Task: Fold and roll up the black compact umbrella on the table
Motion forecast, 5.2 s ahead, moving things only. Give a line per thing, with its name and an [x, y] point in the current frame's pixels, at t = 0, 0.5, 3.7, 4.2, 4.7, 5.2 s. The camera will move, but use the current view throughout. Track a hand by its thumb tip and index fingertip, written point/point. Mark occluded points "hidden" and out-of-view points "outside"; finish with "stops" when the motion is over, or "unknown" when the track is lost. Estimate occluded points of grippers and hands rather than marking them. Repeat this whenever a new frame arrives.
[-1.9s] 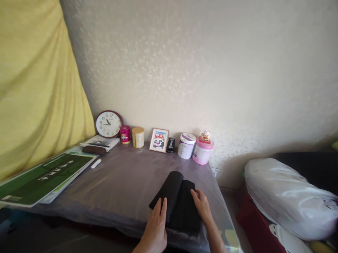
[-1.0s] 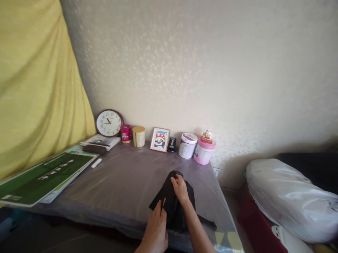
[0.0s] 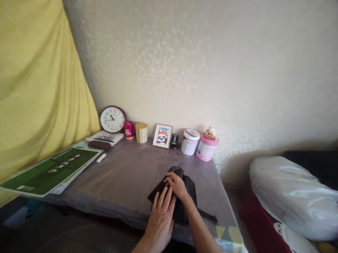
black compact umbrella: [172, 193] [172, 193] [182, 196] [182, 197] [179, 196] [177, 198]
left hand: [167, 220]/[176, 197] [161, 218]/[168, 194] [164, 219]/[168, 190] [164, 220]/[170, 191] [165, 223]/[167, 193] [164, 221]/[163, 201]
right hand: [169, 178]/[165, 175] [166, 184]/[162, 184] [200, 196]/[195, 191] [197, 190]/[197, 192] [175, 176]/[175, 177] [171, 176]/[169, 178]

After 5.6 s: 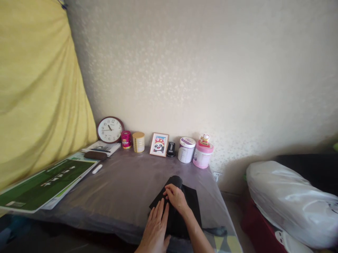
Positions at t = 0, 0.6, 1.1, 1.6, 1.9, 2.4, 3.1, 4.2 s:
left hand: [164, 238]/[168, 204] [159, 239]/[169, 206] [159, 240]/[169, 207] [159, 239]/[166, 206] [159, 244]/[165, 207] [160, 241]/[165, 209] [167, 226]/[170, 215] [166, 235]/[166, 205]
right hand: [167, 189]/[164, 189] [170, 183]/[166, 185] [198, 191]/[197, 189] [191, 200]/[192, 199] [180, 185]/[179, 184] [169, 186]/[170, 181] [167, 186]/[165, 186] [170, 180]/[167, 182]

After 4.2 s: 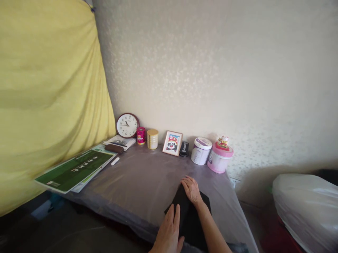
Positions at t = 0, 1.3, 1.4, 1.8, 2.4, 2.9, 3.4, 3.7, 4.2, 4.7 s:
left hand: [178, 240]/[178, 207] [169, 241]/[177, 207] [169, 242]/[176, 207] [170, 242]/[175, 211] [176, 232]/[178, 213] [175, 233]/[179, 207] [173, 236]/[178, 209] [170, 245]/[177, 208] [172, 238]/[179, 204] [173, 236]/[176, 203]
right hand: [183, 182]/[179, 183] [201, 199]/[199, 198] [196, 193]/[193, 191] [183, 188]/[183, 185] [178, 191]/[176, 193] [177, 195]/[173, 196] [179, 190]/[174, 194] [185, 182]/[181, 180] [210, 199]/[206, 195] [208, 207]/[206, 205]

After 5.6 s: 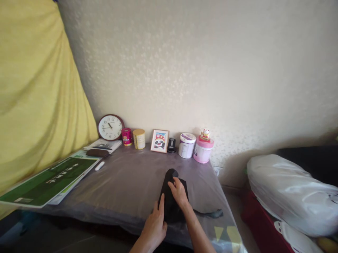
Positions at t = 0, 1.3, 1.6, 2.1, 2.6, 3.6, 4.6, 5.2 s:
left hand: [160, 224]/[163, 195] [161, 219]/[162, 196] [161, 219]/[162, 196] [161, 220]/[162, 196] [161, 217]/[162, 196] [157, 223]/[161, 197] stops
right hand: [170, 182]/[170, 178] [162, 187]/[158, 191] [163, 187]/[158, 189] [167, 174]/[163, 174] [188, 184]/[185, 185] [167, 183]/[168, 178] [162, 188]/[158, 189] [169, 172]/[167, 170]

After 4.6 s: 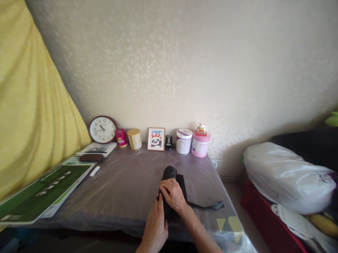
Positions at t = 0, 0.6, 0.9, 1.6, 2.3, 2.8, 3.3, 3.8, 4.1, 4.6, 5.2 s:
left hand: [161, 221]/[161, 195] [161, 222]/[160, 196] [161, 220]/[161, 195] [161, 219]/[160, 195] [160, 219]/[158, 195] [161, 217]/[156, 191] [160, 216]/[159, 195] stops
right hand: [162, 187]/[158, 189] [169, 170]/[166, 168] [183, 172]/[181, 170] [175, 183]/[176, 176] [167, 181]/[165, 178] [159, 199]/[158, 185] [162, 190]/[158, 187] [164, 173]/[160, 172] [178, 170]/[176, 167] [177, 179]/[173, 178] [177, 186]/[171, 180]

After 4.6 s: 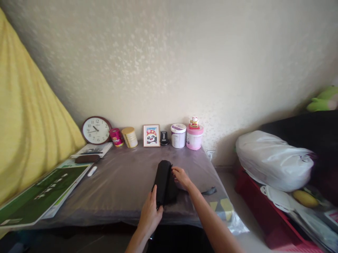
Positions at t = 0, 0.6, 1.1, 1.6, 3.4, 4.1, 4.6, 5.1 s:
black compact umbrella: [164, 183] [164, 183] [164, 182] [165, 182] [167, 181] [174, 180] [176, 178] [178, 180]
left hand: [158, 205]/[155, 185] [158, 205]/[155, 185] [158, 205]/[154, 185] [158, 207]/[158, 185] [168, 216]/[162, 206] [174, 215]/[168, 193] [179, 214]/[168, 189] [177, 215]/[170, 188]
right hand: [173, 171]/[169, 170] [173, 177]/[168, 172] [170, 179]/[166, 172] [171, 172]/[170, 169] [169, 169]/[171, 168] [178, 169]/[176, 167] [179, 169]/[176, 169] [181, 169]/[178, 168]

